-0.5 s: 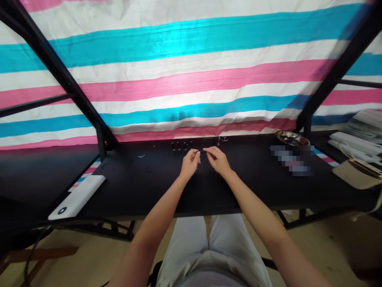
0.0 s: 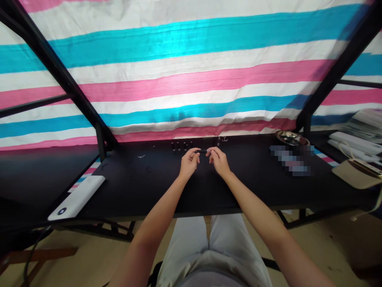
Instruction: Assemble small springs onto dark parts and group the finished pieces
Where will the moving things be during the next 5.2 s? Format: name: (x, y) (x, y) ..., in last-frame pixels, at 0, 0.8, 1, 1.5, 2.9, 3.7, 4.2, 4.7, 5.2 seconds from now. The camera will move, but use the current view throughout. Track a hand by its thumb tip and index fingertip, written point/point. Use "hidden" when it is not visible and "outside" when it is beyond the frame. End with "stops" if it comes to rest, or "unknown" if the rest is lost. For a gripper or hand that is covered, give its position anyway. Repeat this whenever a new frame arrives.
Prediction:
small dark stick-shaped part with a silvery tip: (202, 151) (201, 151) (201, 150) (203, 149) (203, 155) (203, 155) (204, 156) (218, 147) (218, 145)
left hand: (200, 153)/(200, 150) (198, 153)/(198, 156) (197, 152)/(197, 153) (201, 154)/(199, 155) (203, 158)/(202, 156) (202, 156)/(205, 154) (203, 159)/(206, 154) (201, 160)/(203, 159) (203, 163)/(206, 163)
right hand: (212, 151)/(207, 153) (211, 150)/(208, 154) (212, 149)/(209, 151) (213, 147)/(210, 148) (204, 160)/(204, 164) (202, 160)/(205, 164) (202, 160)/(206, 164) (217, 148)/(220, 152) (220, 147)/(221, 150)

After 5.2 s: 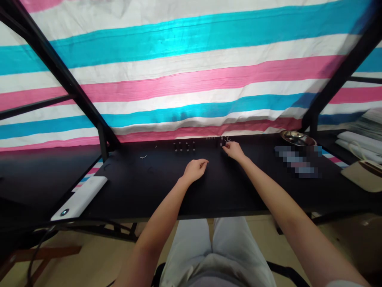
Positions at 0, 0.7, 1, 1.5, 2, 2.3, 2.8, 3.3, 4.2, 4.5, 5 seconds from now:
small dark stick-shaped part with a silvery tip: (194, 146) (194, 146) (194, 146) (194, 146) (194, 146) (194, 146) (194, 146) (194, 146) (195, 144) (195, 149) (203, 150)
left hand: (206, 164)/(209, 164) (206, 164)/(209, 164) (206, 164)/(209, 164) (206, 164)/(209, 164) (206, 164)/(209, 164) (206, 164)/(209, 164) (206, 164)/(209, 164) (207, 164)/(209, 163) (197, 147)/(195, 142) (194, 148)/(195, 147) (199, 150)/(199, 148)
right hand: (224, 148)/(224, 150) (217, 146)/(218, 148) (217, 147)/(218, 149) (222, 148)/(221, 149) (221, 148)/(221, 148) (221, 148)/(222, 148) (222, 150)/(223, 148) (222, 157)/(223, 158) (219, 154)/(219, 157) (219, 155)/(218, 156) (213, 149)/(211, 156)

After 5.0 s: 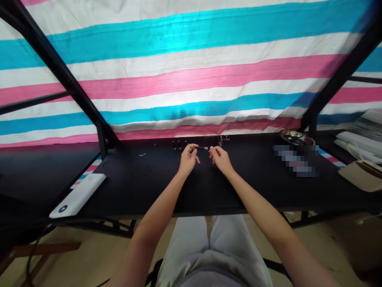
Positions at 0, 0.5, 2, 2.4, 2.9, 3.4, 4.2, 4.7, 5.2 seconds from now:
small dark stick-shaped part with a silvery tip: (201, 148) (204, 151) (206, 154) (205, 155) (204, 156) (207, 156) (210, 158) (208, 155) (202, 151)
left hand: (197, 149)/(197, 147) (201, 153)/(203, 150) (203, 156)/(203, 159) (202, 153)/(200, 161) (202, 150)/(197, 161) (208, 157)/(207, 156) (207, 159)/(205, 164) (204, 154)/(202, 160) (200, 150)/(199, 151)
right hand: (211, 148)/(209, 154) (211, 148)/(211, 157) (210, 150)/(214, 158) (209, 151)/(213, 159) (207, 154)/(211, 161) (212, 148)/(214, 162) (214, 150)/(220, 162) (213, 150)/(217, 160) (207, 155)/(205, 154)

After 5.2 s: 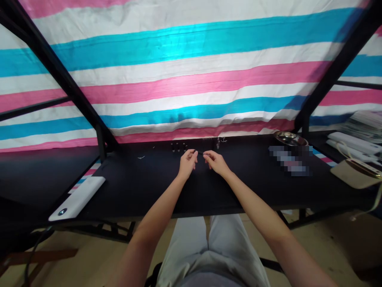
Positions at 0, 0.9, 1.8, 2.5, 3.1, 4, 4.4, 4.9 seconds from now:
small dark stick-shaped part with a silvery tip: (200, 153) (203, 154) (211, 153) (214, 147) (217, 147) stops
left hand: (197, 152)/(196, 153) (203, 158)/(202, 156) (200, 159)/(200, 157) (200, 159)/(202, 161) stops
right hand: (204, 156)/(203, 155) (204, 157)/(202, 157) (209, 154)/(209, 156) (213, 149)/(214, 150) (217, 150)/(217, 151) (216, 150)/(218, 150) (216, 151)/(218, 152) (217, 155)/(220, 154)

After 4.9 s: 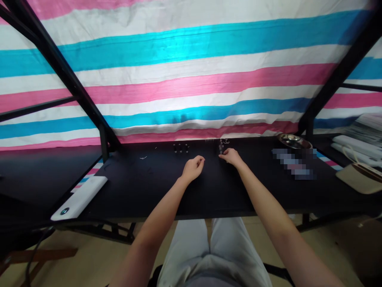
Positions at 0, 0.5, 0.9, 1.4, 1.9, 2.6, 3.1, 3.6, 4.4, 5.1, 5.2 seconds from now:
small dark stick-shaped part with a silvery tip: (187, 148) (187, 148) (188, 147) (200, 153) (205, 158) (205, 158) (203, 157) (204, 157) (218, 152) stops
left hand: (203, 161)/(205, 162) (194, 155)/(188, 143) (190, 148)/(189, 144) (199, 152)/(198, 151) (204, 160)/(203, 157) (202, 161)/(203, 158) (199, 155)/(197, 156) (202, 159)/(198, 158) (204, 160)/(202, 161) stops
right hand: (219, 156)/(222, 155) (216, 156)/(220, 162) (212, 160)/(217, 165) (209, 158)/(209, 161) (208, 157)/(209, 163) (210, 157)/(211, 161) (208, 159)/(208, 158) (209, 160)/(207, 159) (218, 155)/(218, 156) stops

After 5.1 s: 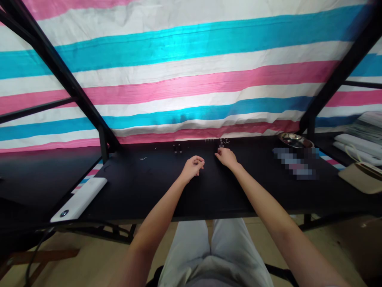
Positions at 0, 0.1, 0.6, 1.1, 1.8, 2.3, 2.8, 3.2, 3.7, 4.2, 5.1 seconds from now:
small dark stick-shaped part with a silvery tip: (181, 148) (181, 148) (181, 148) (181, 148) (181, 148) (181, 148) (181, 147) (200, 152) (203, 158) stops
left hand: (205, 162)/(203, 162) (205, 162)/(203, 162) (205, 163)/(204, 163) (206, 163)/(205, 163) (195, 161)/(196, 162) (183, 150)/(179, 143) (182, 149)/(183, 147) (198, 153)/(197, 152) (205, 160)/(200, 160) (202, 161)/(201, 158) (198, 157)/(199, 163)
right hand: (216, 154)/(218, 155) (216, 154)/(218, 155) (223, 156)/(223, 156) (221, 155)/(222, 156) (221, 156)/(223, 156) (228, 154)/(226, 154) (229, 150)/(227, 148) (218, 150)/(215, 147) (208, 154)/(208, 161) stops

